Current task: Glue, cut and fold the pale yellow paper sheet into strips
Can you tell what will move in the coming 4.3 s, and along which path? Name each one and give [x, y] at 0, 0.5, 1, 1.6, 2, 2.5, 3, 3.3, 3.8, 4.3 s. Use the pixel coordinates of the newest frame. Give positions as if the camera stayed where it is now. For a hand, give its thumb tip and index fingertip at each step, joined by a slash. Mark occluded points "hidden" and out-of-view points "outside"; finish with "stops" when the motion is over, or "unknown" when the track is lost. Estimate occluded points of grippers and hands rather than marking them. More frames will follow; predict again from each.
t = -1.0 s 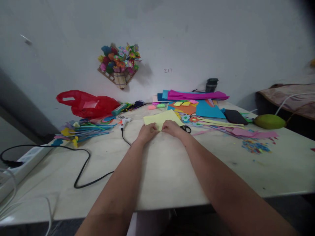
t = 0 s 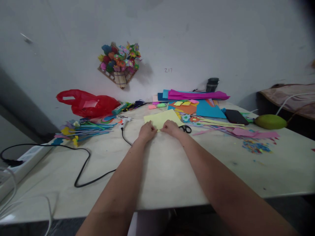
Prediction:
left hand: [156, 130]/[155, 132] [156, 131]/[152, 128] stops
right hand: [161, 129]/[164, 130] [161, 129]/[162, 124] [158, 129]/[159, 122] [166, 127]/[166, 120] [169, 126]/[169, 120] unknown

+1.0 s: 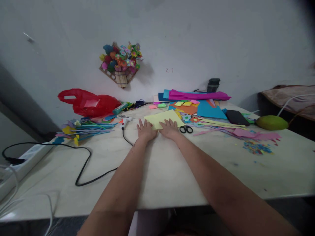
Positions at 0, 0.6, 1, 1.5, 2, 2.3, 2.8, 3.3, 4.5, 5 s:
right hand: [159, 129]/[160, 122] [166, 127]/[166, 121] [170, 126]/[169, 120] unknown

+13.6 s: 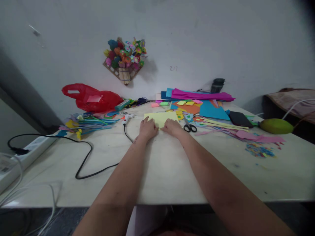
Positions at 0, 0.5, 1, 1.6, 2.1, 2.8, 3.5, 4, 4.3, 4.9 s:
left hand: [157, 128]/[155, 129] [157, 128]/[154, 130] [154, 128]/[150, 130] [153, 128]/[150, 129] [154, 129]/[150, 130] [148, 125]/[147, 126] [145, 128]/[143, 129] stops
right hand: [162, 128]/[166, 128] [161, 129]/[167, 128] [161, 128]/[167, 128] [160, 128]/[167, 128] [160, 127]/[159, 128] [160, 131]/[157, 132] [156, 131]/[156, 133] [154, 132]/[154, 132] [153, 133]/[152, 131] [152, 134]/[150, 131]

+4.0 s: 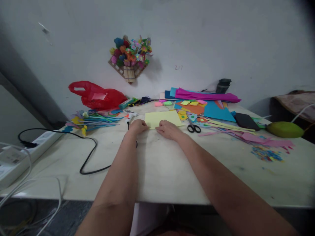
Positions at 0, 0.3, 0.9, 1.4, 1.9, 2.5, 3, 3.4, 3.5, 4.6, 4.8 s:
left hand: [148, 128]/[146, 129] [148, 128]/[145, 128] [147, 129]/[144, 126] [147, 126]/[146, 121] [148, 126]/[147, 121] [148, 126]/[148, 122] [145, 124]/[146, 118] stops
right hand: [158, 131]/[157, 131] [157, 132]/[155, 130] [155, 133]/[153, 130] [155, 133]/[154, 130] [154, 133]/[152, 131] [152, 133]/[149, 131] [148, 133]/[149, 133] [146, 134]/[145, 133] [145, 133]/[146, 133] [167, 130]/[166, 129] [166, 129]/[166, 130]

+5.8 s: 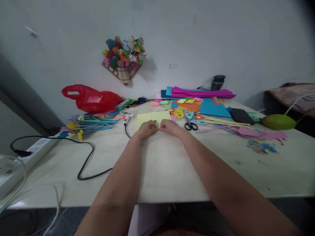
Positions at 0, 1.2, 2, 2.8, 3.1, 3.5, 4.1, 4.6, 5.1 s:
left hand: [157, 130]/[157, 129] [157, 130]/[156, 130] [161, 128]/[157, 120] [163, 128]/[163, 122] stops
right hand: [161, 129]/[161, 130] [162, 129]/[166, 129] [165, 131]/[168, 130] [169, 130]/[171, 130] [168, 127]/[170, 127] [169, 127]/[171, 127] [170, 127]/[172, 128] [170, 127]/[172, 127] [169, 126]/[173, 123]

